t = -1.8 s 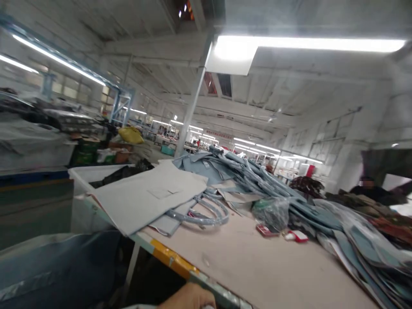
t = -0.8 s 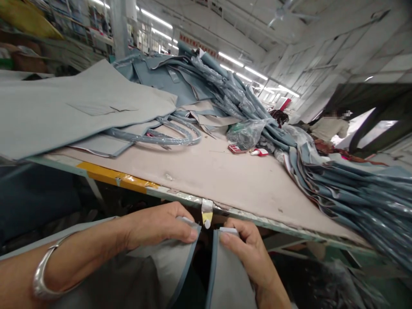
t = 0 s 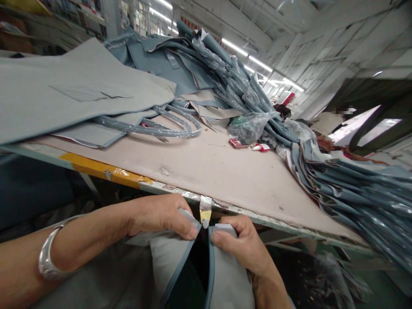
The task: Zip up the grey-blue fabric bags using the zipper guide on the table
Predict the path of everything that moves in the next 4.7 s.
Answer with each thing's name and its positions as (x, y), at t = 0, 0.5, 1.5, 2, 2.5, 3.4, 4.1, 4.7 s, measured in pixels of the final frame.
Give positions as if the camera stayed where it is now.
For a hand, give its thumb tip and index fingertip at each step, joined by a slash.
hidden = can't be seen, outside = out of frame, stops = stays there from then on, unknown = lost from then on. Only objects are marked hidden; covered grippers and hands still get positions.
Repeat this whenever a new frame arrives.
grey-blue fabric bag with grey lining: (174, 275) (173, 276) (177, 275) (179, 270) (181, 265) (178, 266) (179, 265) (183, 263)
left hand: (195, 240)/(182, 235) (198, 238)/(181, 235) (202, 235)/(185, 233) (207, 232)/(186, 231) (207, 230)/(190, 230) (197, 235)/(193, 235) (200, 231)/(193, 232) (207, 227)/(196, 229)
right hand: (210, 237)/(230, 247) (207, 237)/(229, 246) (207, 230)/(225, 241) (208, 228)/(223, 240) (210, 222)/(222, 237) (208, 231)/(227, 242) (209, 231)/(227, 241) (210, 225)/(223, 239)

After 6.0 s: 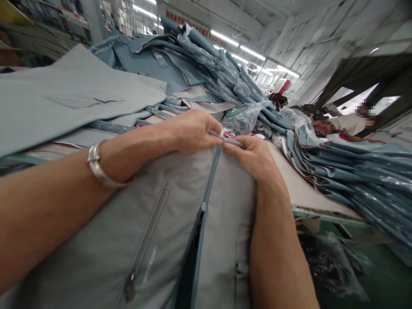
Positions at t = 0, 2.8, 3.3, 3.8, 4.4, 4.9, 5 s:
grey-blue fabric bag with grey lining: (167, 236) hidden outside hidden outside outside outside
silver zipper slider with pull tab: (204, 207) hidden hidden outside outside outside (205, 308)

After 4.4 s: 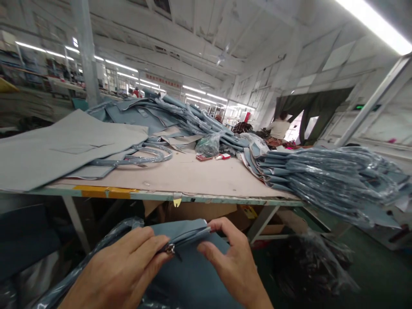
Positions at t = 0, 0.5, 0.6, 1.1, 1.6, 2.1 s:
grey-blue fabric bag with grey lining: (177, 276) (181, 272) (183, 276) (184, 285) (185, 284) (171, 290)
silver zipper slider with pull tab: (173, 274) (176, 258) (177, 256) (175, 260) (174, 262) (174, 257)
right hand: (201, 245)/(204, 238) (190, 255)/(200, 222) (193, 248)/(200, 216) (193, 246)/(197, 219) (192, 244)/(196, 216) (194, 247)/(200, 242)

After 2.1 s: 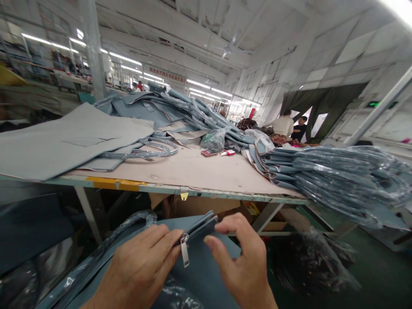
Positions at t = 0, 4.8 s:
grey-blue fabric bag with grey lining: (183, 276) (157, 266)
silver zipper slider with pull tab: (185, 246) (226, 216)
right hand: (203, 238)/(209, 233) (231, 219)/(221, 231)

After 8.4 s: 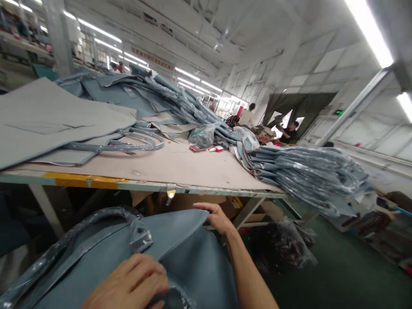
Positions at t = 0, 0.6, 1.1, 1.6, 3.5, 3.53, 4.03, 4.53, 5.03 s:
grey-blue fabric bag with grey lining: (148, 257) (217, 294) hidden hidden hidden hidden hidden hidden outside
right hand: (199, 216)/(194, 208) (278, 284)/(266, 290) unknown

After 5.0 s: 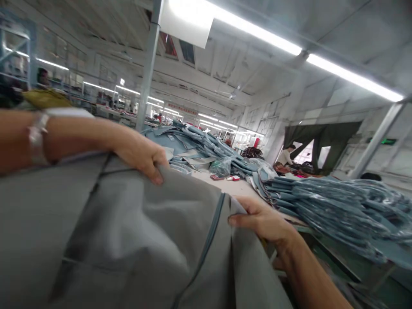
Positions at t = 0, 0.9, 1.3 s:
grey-blue fabric bag with grey lining: (148, 240) (173, 233) (179, 237)
left hand: (155, 190)/(156, 198) (202, 209)/(199, 214) (199, 219)/(195, 220)
right hand: (237, 228)/(222, 220) (196, 224)/(202, 201) (205, 221)/(204, 212)

